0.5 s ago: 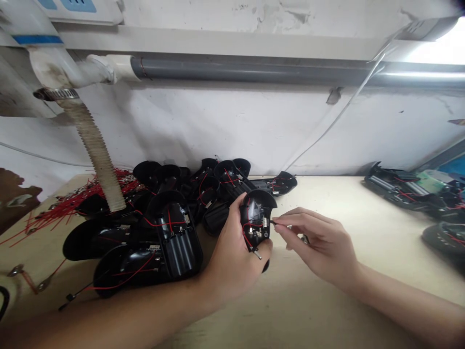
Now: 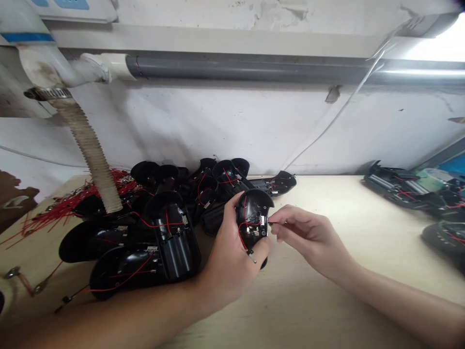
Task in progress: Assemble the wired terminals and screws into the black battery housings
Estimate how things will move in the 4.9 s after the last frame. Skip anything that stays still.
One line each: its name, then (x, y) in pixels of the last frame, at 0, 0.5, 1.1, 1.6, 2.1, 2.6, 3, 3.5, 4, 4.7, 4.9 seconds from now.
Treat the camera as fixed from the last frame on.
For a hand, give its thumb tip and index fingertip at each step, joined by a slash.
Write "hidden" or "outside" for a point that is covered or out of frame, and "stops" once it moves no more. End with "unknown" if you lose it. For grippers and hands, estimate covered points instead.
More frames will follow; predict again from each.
black battery housing with red wires: (254, 221) (257, 223) (258, 223) (257, 225) (259, 230) (262, 231) (268, 235) stops
small black switch piece: (271, 224) (271, 223) (270, 226) (272, 229) (276, 243) (278, 244) hidden hidden hidden hidden hidden
left hand: (270, 234)/(252, 196) (271, 239)/(256, 200) (267, 240)/(258, 201) (273, 242)/(262, 199) (283, 255)/(269, 229) (275, 253)/(266, 227) (284, 270)/(275, 216) (285, 268)/(275, 216) (287, 266)/(276, 216) (290, 271)/(276, 226) (288, 273)/(279, 227)
right hand: (274, 227)/(269, 224) (271, 225)/(270, 222) (269, 225)/(269, 226) (273, 227)/(274, 228) (277, 251)/(282, 243) (278, 253)/(281, 239) (278, 262)/(268, 198) (278, 261)/(269, 203) (283, 258)/(268, 202) (279, 255)/(271, 206) (278, 254)/(273, 208)

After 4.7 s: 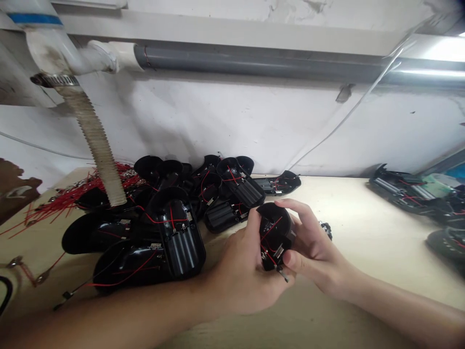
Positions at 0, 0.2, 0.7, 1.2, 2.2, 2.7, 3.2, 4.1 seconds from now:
left hand: (294, 272)/(281, 226) (293, 273)/(284, 226) (298, 278)/(286, 219) (297, 277)/(284, 229) (311, 287)/(287, 227) (316, 289)/(291, 218) (314, 282)/(284, 208) (316, 300)/(296, 218)
right hand: (286, 255)/(278, 205) (285, 254)/(280, 207) (284, 258)/(279, 208) (283, 270)/(270, 206) (287, 272)/(276, 207) (282, 263)/(274, 198) (287, 242)/(274, 195) (287, 267)/(274, 205)

